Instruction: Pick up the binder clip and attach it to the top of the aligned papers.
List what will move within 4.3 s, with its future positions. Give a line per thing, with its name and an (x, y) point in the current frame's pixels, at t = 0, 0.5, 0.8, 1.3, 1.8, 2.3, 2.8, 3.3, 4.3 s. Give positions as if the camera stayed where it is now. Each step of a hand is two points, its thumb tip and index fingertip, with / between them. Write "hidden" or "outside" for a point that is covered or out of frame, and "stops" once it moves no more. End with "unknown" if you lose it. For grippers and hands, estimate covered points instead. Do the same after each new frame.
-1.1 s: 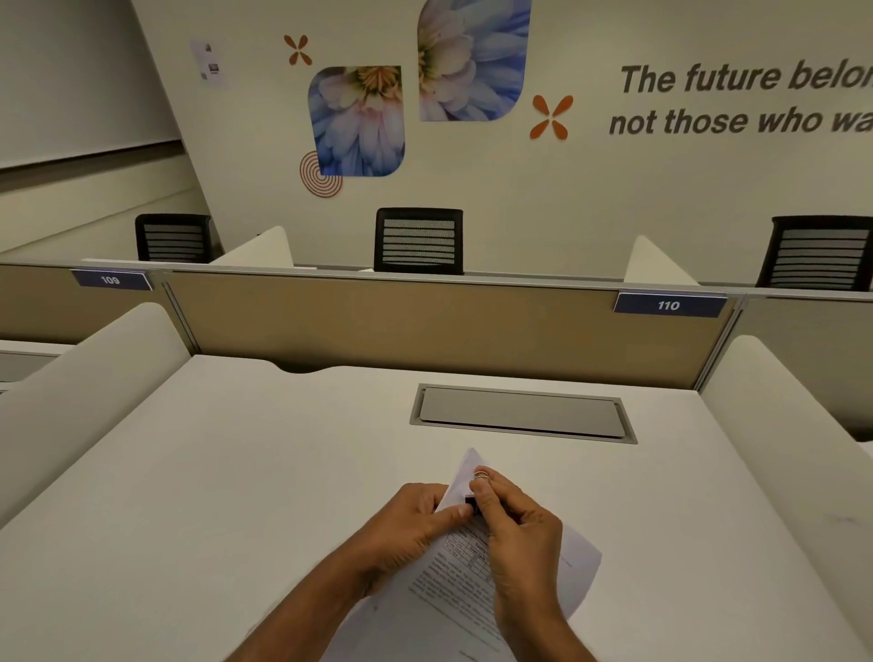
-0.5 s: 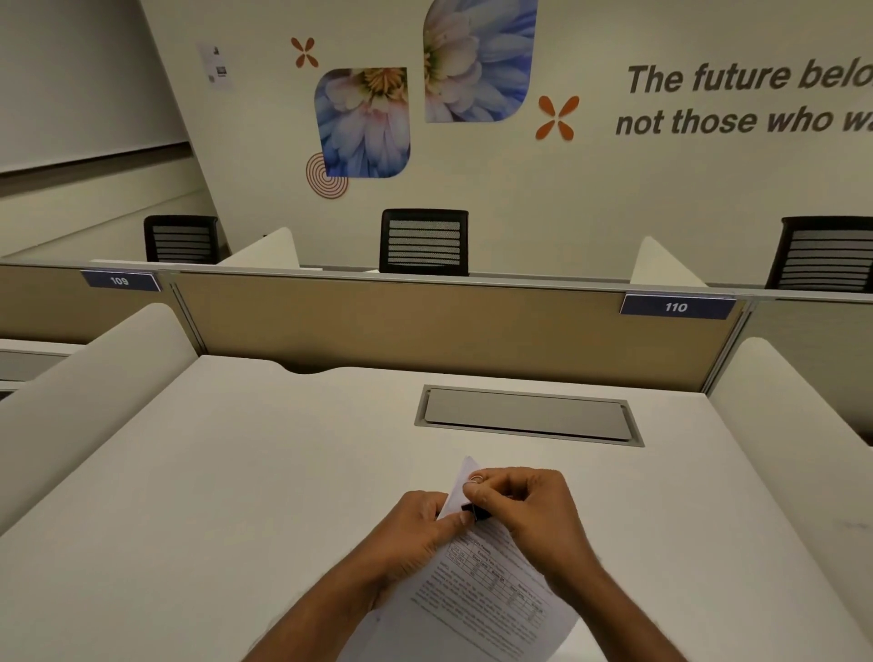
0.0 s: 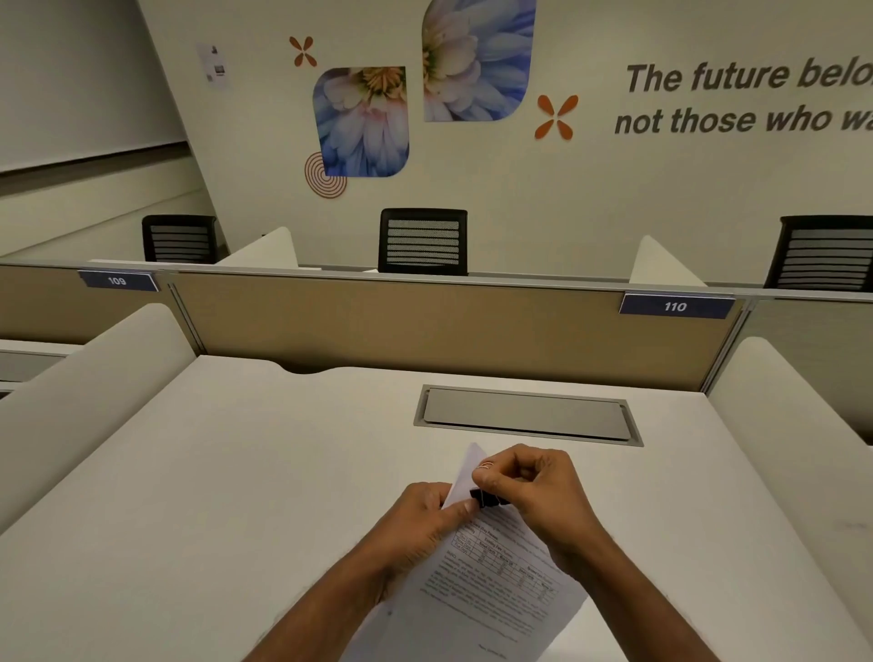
black binder clip: (487, 497) (486, 486) (486, 468) (491, 488) (488, 495) (494, 499) (504, 486) (528, 418) (596, 471)
stack of printed white papers: (480, 580) (478, 599) (465, 608) (467, 607) (467, 608) (472, 606) (486, 592) (595, 522) (661, 559)
left hand: (484, 493)/(486, 514) (485, 509)/(488, 525) (489, 530)/(490, 533) (491, 532)/(487, 543) (488, 526)/(481, 548) (490, 521)/(483, 539) (507, 505)/(499, 529) (549, 443)/(561, 448) (581, 521)/(582, 514)
right hand: (475, 469)/(478, 482) (476, 460)/(473, 454) (475, 443)/(474, 430) (478, 465)/(483, 458) (475, 473)/(484, 469) (486, 477)/(498, 479) (515, 461)/(509, 447) (653, 575)/(635, 558) (738, 594)/(756, 575)

